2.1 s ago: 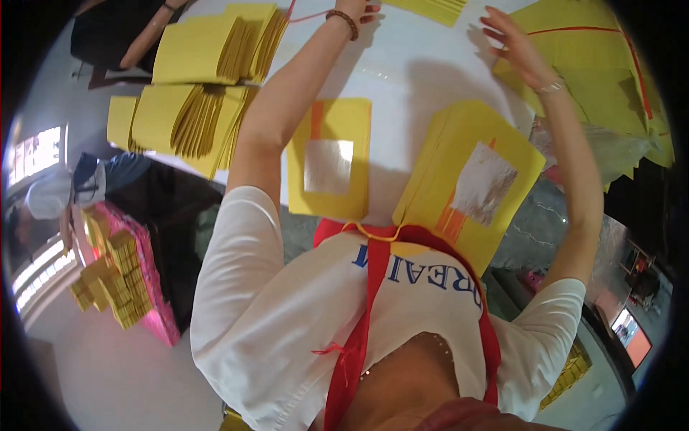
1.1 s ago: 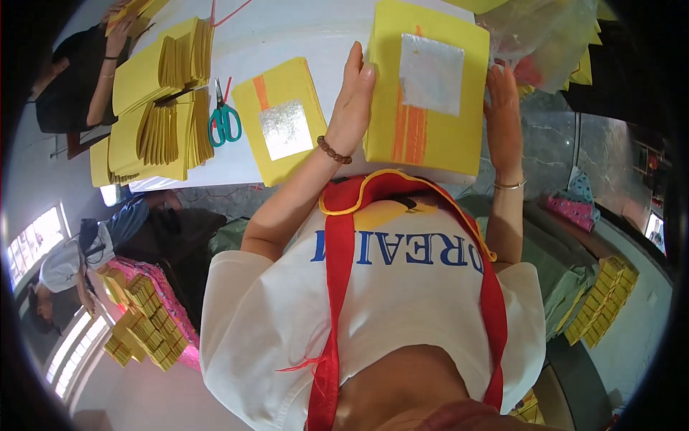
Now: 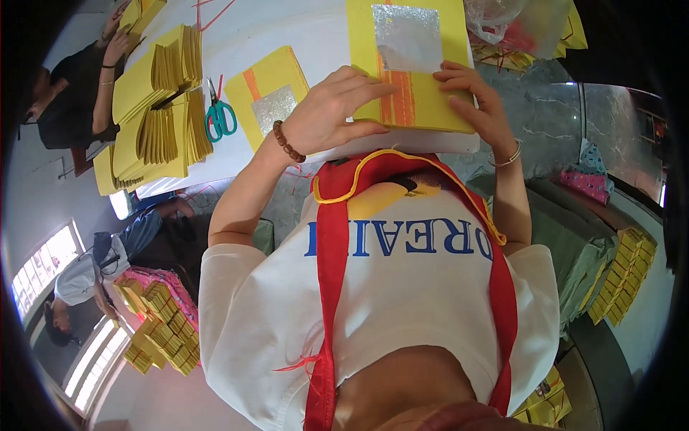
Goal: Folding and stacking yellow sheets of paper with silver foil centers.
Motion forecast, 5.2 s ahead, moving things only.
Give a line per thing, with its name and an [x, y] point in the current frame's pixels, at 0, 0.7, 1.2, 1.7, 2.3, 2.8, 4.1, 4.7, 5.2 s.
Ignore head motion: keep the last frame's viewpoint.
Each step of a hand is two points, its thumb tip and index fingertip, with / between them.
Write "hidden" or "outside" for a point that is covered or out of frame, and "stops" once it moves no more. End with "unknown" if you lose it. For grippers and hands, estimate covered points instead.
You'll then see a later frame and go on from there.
left hand: [379, 126]/[391, 90] [377, 119]/[382, 109] [374, 100]/[371, 103] [376, 97]/[372, 100] [374, 93]/[371, 99] [374, 91]/[373, 96] [364, 99]/[367, 94] [365, 93]/[367, 97] [363, 90]/[367, 88]
right hand: [450, 100]/[444, 89] [454, 98]/[446, 94] [478, 85]/[448, 91] [484, 88]/[448, 88] [449, 106]/[444, 89] [448, 104]/[442, 84] [452, 108]/[442, 75] [456, 102]/[446, 72] [455, 95]/[446, 70]

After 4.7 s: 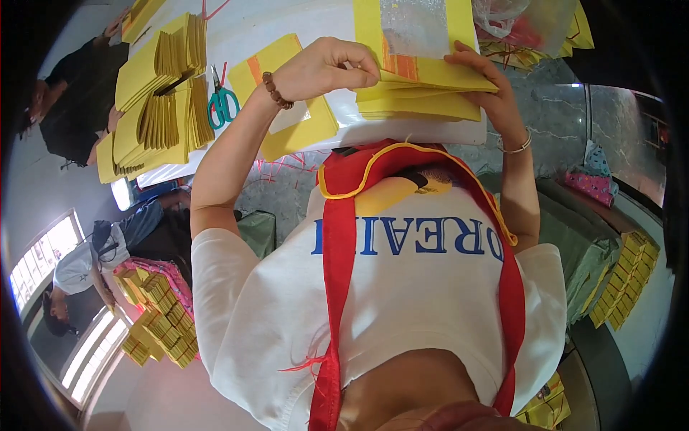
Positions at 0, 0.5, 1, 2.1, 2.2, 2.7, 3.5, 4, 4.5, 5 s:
left hand: [369, 76]/[371, 81] [367, 73]/[371, 72] [378, 117]/[408, 84] [374, 119]/[396, 85] [374, 118]/[394, 85] [372, 113]/[388, 83] [385, 103]/[394, 83] [388, 103]/[393, 86] [387, 86]/[393, 83] [396, 73]/[392, 72]
right hand: [463, 89]/[452, 59] [461, 82]/[452, 57] [463, 69]/[452, 49] stops

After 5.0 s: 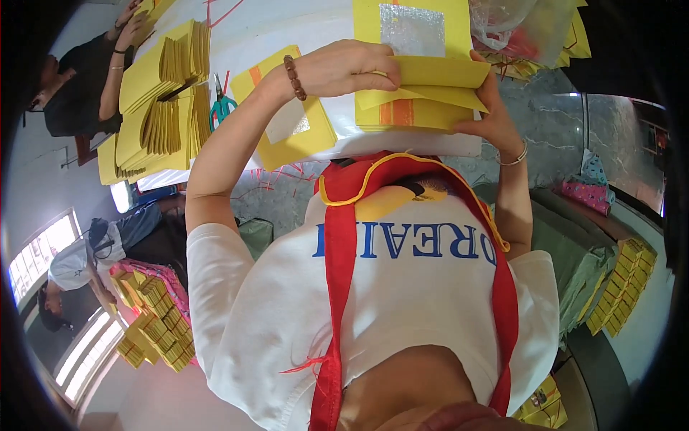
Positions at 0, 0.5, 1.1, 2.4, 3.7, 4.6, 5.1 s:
bunch of yellow sheets with silver foil center: [417, 48] [415, 49] [415, 48] [415, 65] [409, 68] [414, 65] [423, 39]
left hand: [393, 87]/[390, 85] [384, 87]/[399, 60] [357, 87]/[388, 63] [377, 85]/[370, 69] [429, 131]/[441, 78] [421, 120]/[432, 89] [405, 63]/[420, 44]
right hand: [455, 114]/[462, 58] [464, 89]/[456, 74] [462, 95]/[458, 83] [456, 92]/[462, 74] [448, 90]/[450, 75] [430, 134]/[429, 97] [504, 84]/[497, 63]

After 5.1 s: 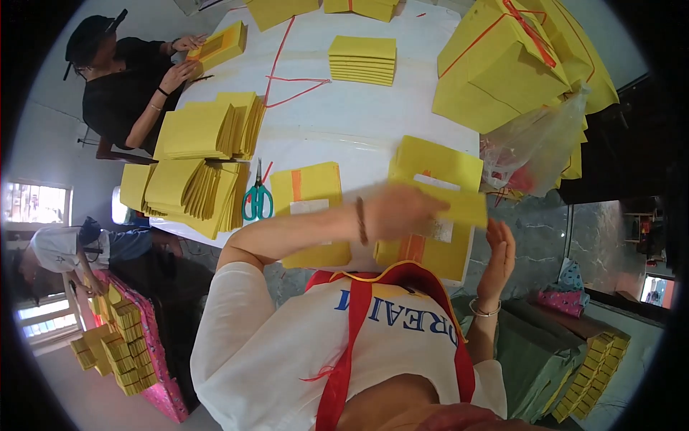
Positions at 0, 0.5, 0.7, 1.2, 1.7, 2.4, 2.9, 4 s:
bunch of yellow sheets with silver foil center: [444, 205] [362, 40] [365, 44] stops
left hand: [425, 223]/[440, 208] [350, 46]/[366, 37] [353, 51]/[369, 41] [360, 69]/[371, 55] [355, 79]/[372, 57] [363, 69]/[368, 51] [361, 68]/[368, 52] [362, 73]/[377, 52]
right hand: [494, 242]/[492, 224] [450, 251]/[455, 232] stops

